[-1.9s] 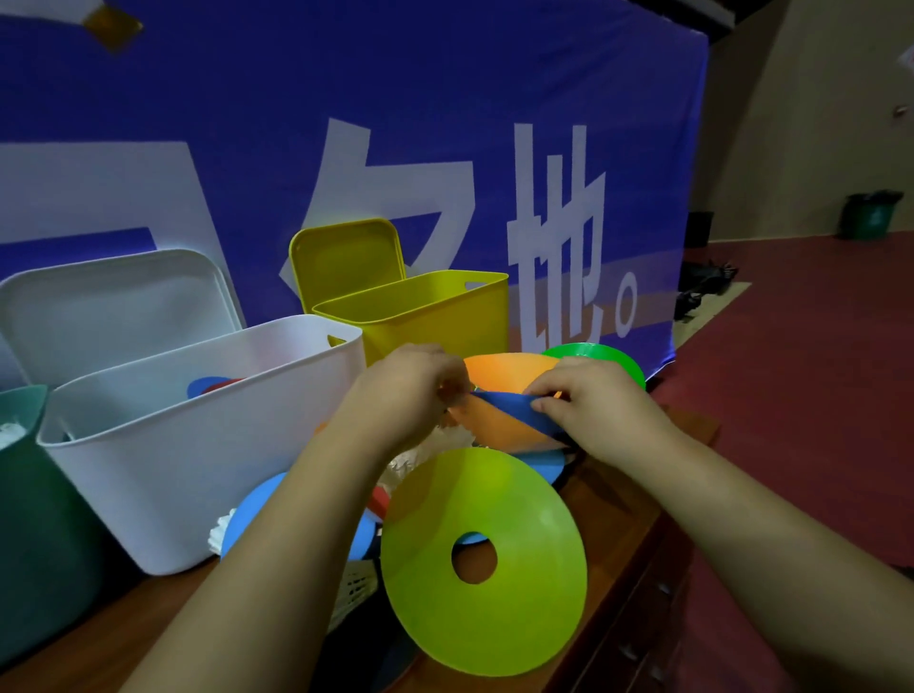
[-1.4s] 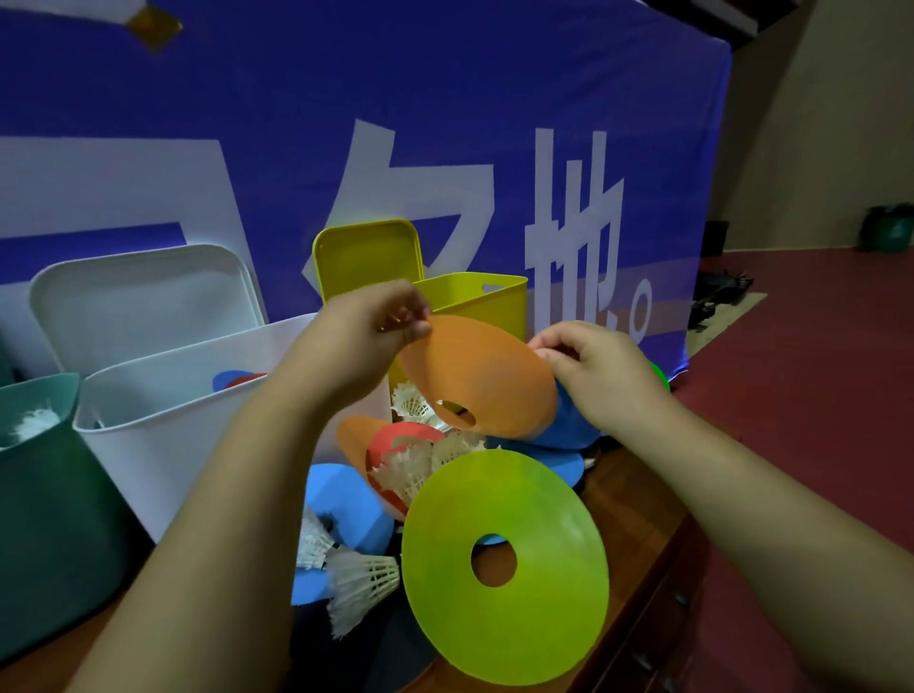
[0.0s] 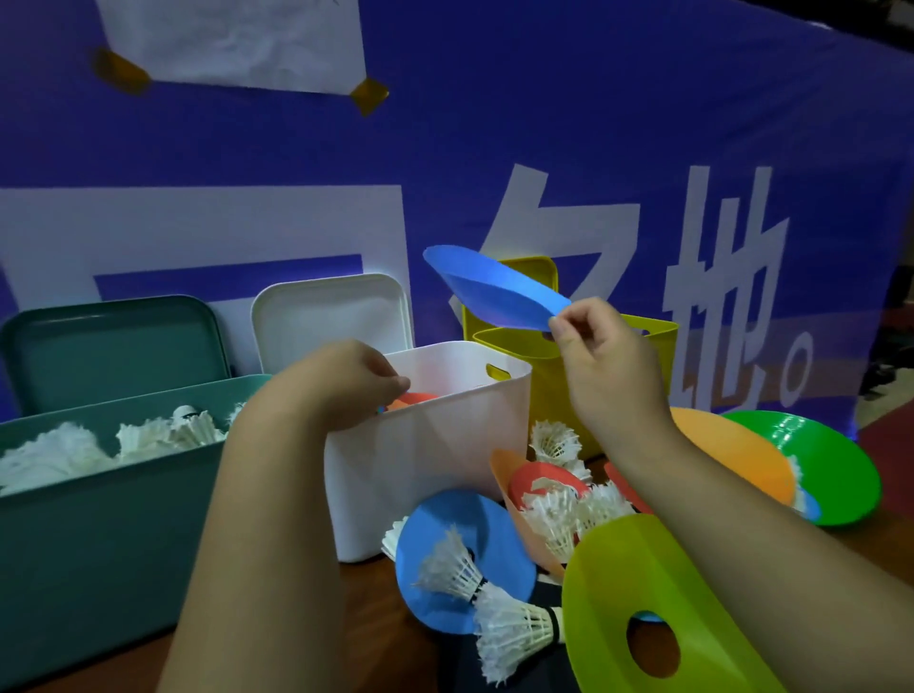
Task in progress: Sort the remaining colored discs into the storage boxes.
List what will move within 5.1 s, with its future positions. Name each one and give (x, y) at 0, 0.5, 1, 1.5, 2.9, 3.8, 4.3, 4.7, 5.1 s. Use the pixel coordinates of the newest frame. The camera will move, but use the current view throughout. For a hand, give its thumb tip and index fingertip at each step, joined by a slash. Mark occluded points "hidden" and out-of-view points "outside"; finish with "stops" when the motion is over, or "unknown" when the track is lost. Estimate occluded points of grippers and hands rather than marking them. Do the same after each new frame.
blue saucer cone: (497, 289) (415, 396) (415, 396) (415, 396) (415, 396) (415, 396) (415, 396) hidden hidden
yellow-green saucer cone: (660, 622) (660, 622) (660, 622) (673, 644) (415, 383) (409, 402) (409, 402) hidden hidden
orange saucer cone: (728, 454) (728, 454) (728, 454) (728, 454) (561, 356) (430, 347) (356, 384) (362, 390) (376, 402)
yellow-green saucer cone: hidden hidden hidden hidden hidden (502, 336) (489, 322) (415, 395) (415, 395)
left hand: (404, 377)/(400, 398) (418, 367)/(421, 381) (573, 488)/(566, 477) (678, 547)/(684, 493) (400, 375)/(374, 379) (392, 350)/(369, 353) (359, 393)/(351, 403) (354, 380)/(351, 389) (355, 390)/(372, 380)
right hand: (561, 318)/(557, 331) (526, 377)/(508, 388) (657, 536)/(650, 523) (753, 544)/(733, 534) (608, 389)/(592, 382) (512, 364)/(509, 342) (533, 351)/(524, 334) (511, 378)/(496, 353) (479, 427)/(503, 436)

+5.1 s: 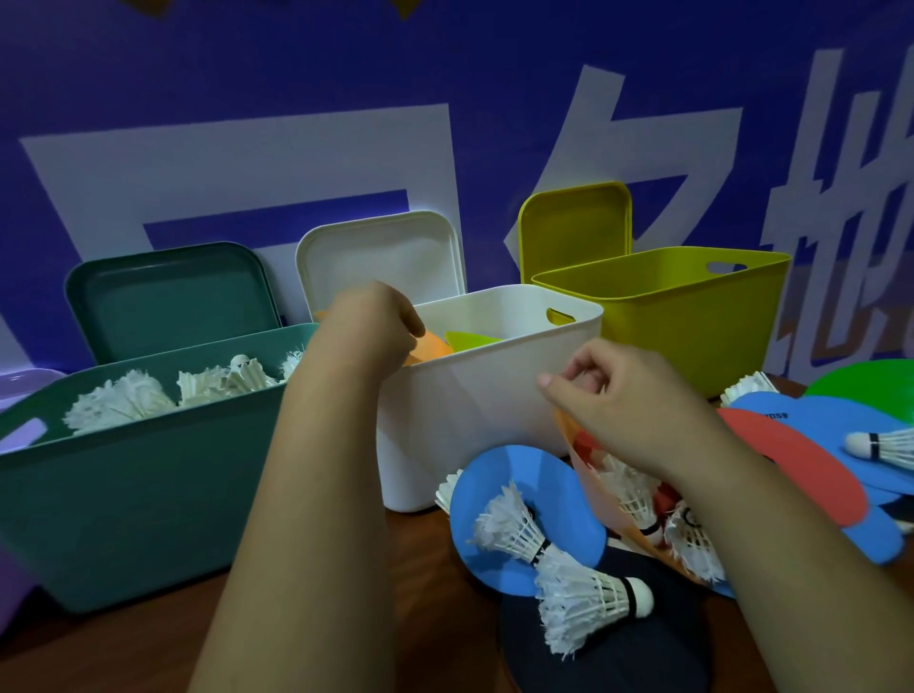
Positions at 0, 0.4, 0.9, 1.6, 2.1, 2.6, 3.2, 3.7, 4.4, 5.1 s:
orange saucer cone: (426, 347) (425, 341) (435, 350) (350, 370) stops
orange saucer cone: (607, 497) (615, 488) (577, 361) (483, 304) (475, 325) (469, 343) stops
white shuttlecock: (511, 526) (511, 526) (511, 526) (511, 526) (511, 526) (511, 534) (285, 448) (68, 407) (59, 345) (70, 411)
white shuttlecock: hidden hidden (618, 519) (618, 519) (618, 519) (627, 551) (433, 422) (150, 285) (213, 385) hidden
left hand: (403, 336)/(422, 326) (374, 350)/(405, 348) (428, 317)/(402, 339) (405, 301)/(394, 231) (500, 325)/(504, 339) (515, 524)/(488, 508) (287, 420)/(282, 421) (10, 377)/(45, 373) (17, 339)/(29, 337) outside/(66, 369)
right hand: (543, 376)/(571, 387) (570, 403)/(580, 426) (642, 294)/(629, 287) (513, 306)/(500, 283) (536, 377)/(512, 382) (565, 485)/(538, 484) (478, 375)/(441, 382) (214, 300)/(226, 264) (244, 347)/(241, 370) (206, 354)/(201, 379)

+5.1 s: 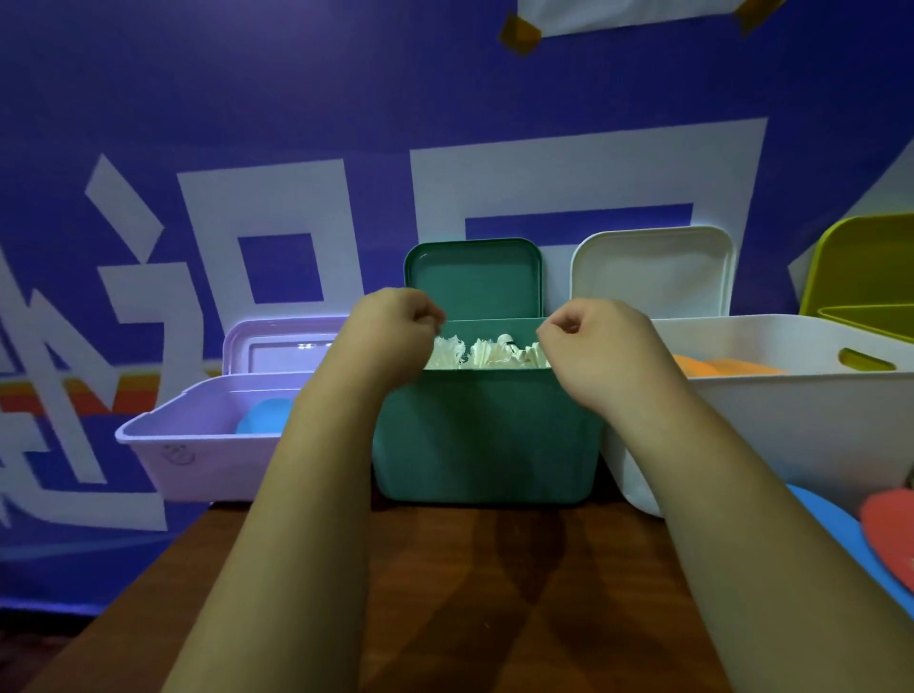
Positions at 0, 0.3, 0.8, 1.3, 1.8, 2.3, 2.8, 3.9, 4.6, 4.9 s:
white shuttlecock: outside outside outside outside outside (602, 338) (469, 311) (464, 336) (454, 328) (448, 327)
white shuttlecock: hidden hidden hidden outside outside (742, 377) (573, 304) (563, 355) hidden hidden
left hand: (417, 319)/(446, 320) (597, 387)/(607, 403) (890, 583)/(883, 552) outside/(901, 638) outside (630, 347)/(616, 291) (473, 303)/(451, 267) (431, 339)/(451, 312) (448, 342)/(442, 282) (465, 320)/(494, 305)
right hand: (560, 328)/(547, 348) (695, 363)/(678, 386) outside outside outside (789, 354)/(770, 337) (593, 288)/(599, 302) (579, 324)/(568, 343) (575, 326)/(564, 347) (583, 320)/(570, 340)

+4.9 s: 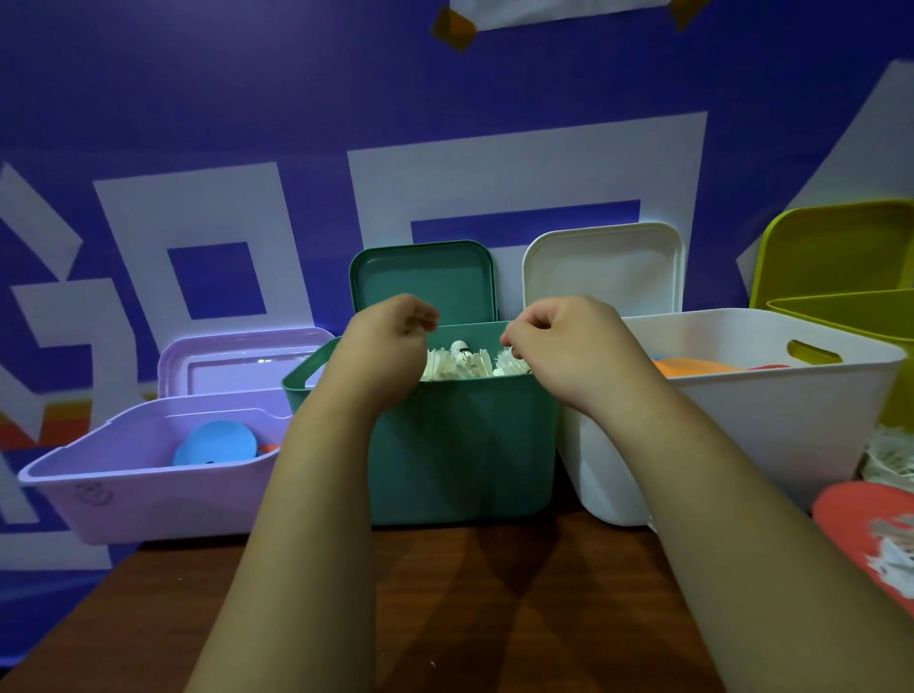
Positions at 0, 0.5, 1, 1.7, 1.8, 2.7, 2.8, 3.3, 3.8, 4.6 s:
flat blue disc: (788, 558) (788, 558) (788, 558) (773, 549) (763, 538) (447, 397) (370, 409) (163, 386) (205, 443) (205, 443)
flat red disc: (867, 536) (867, 536) (867, 536) (871, 517) (867, 499) (585, 430) (512, 426) (321, 398) (297, 389) (257, 380)
left hand: (404, 330)/(435, 313) (583, 370)/(610, 383) (721, 540)/(683, 529) (733, 498)/(720, 494) (733, 480)/(721, 481) (391, 333)/(398, 338) (299, 351)/(312, 356) (33, 392)/(51, 394) (66, 424)/(78, 392) (157, 418)/(203, 452)
right hand: (525, 326)/(513, 347) (669, 361)/(658, 388) (913, 549)/(881, 561) outside/(889, 530) outside (662, 391)/(641, 371) (561, 380)/(542, 367) (300, 352)/(297, 348) (275, 342)/(271, 338) (234, 397)/(227, 388)

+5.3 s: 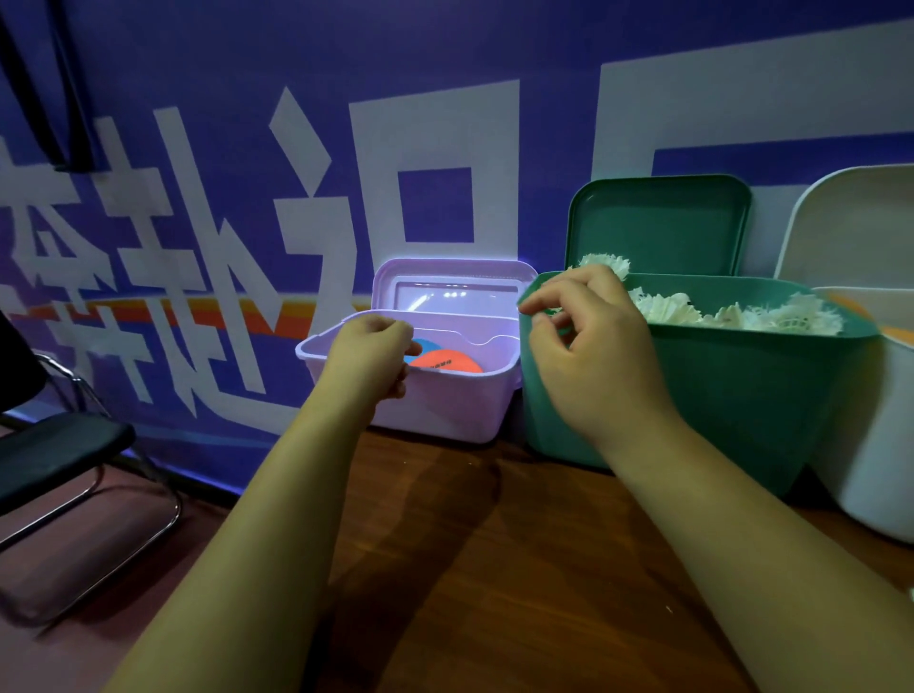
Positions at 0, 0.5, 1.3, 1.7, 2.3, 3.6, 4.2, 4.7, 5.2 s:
white shuttlecock: outside outside outside (899, 485) (660, 255) (597, 281) (557, 304) hidden hidden
white shuttlecock: hidden hidden outside outside (902, 237) hidden hidden hidden hidden
left hand: (405, 331)/(415, 335) (687, 369)/(695, 387) outside outside (708, 259)/(661, 204) (609, 272)/(599, 260) (570, 264)/(567, 270) (577, 271)/(592, 286) (638, 244)/(623, 274)
right hand: (548, 320)/(526, 316) (822, 376)/(789, 366) outside outside outside (806, 264)/(764, 273) (807, 268)/(764, 277) (804, 270)/(763, 281) (830, 240)/(783, 247)

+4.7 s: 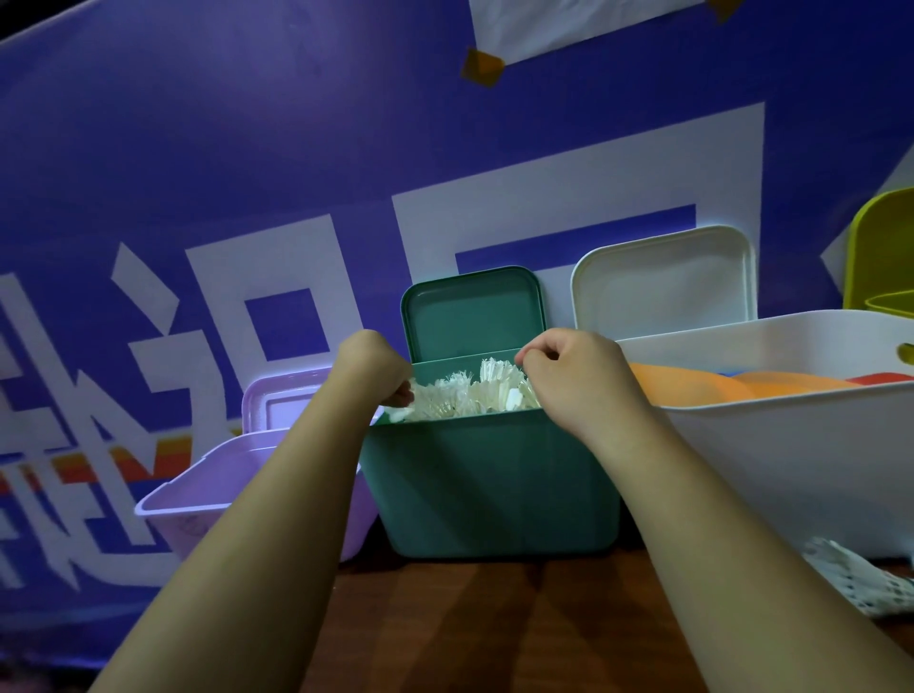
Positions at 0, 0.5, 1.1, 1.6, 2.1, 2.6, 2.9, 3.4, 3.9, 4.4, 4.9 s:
white shuttlecock: (860, 577) (860, 577) (860, 577) (860, 577) (855, 565) outside (909, 569) (693, 408) (559, 375) hidden hidden
white shuttlecock: outside outside outside outside outside outside outside (802, 398) (594, 299) (566, 378) hidden
left hand: (396, 374)/(407, 387) (408, 356)/(410, 381) (743, 445)/(757, 483) outside/(901, 548) outside/(857, 532) outside outside (689, 387)/(685, 359) (535, 352)/(553, 337) (522, 387)/(556, 380) (570, 364)/(615, 363)
right hand: (543, 352)/(520, 365) (540, 332)/(513, 341) outside/(900, 467) outside outside outside outside (854, 358)/(846, 354) (634, 289)/(626, 286) (589, 362)/(574, 352) (711, 333)/(675, 336)

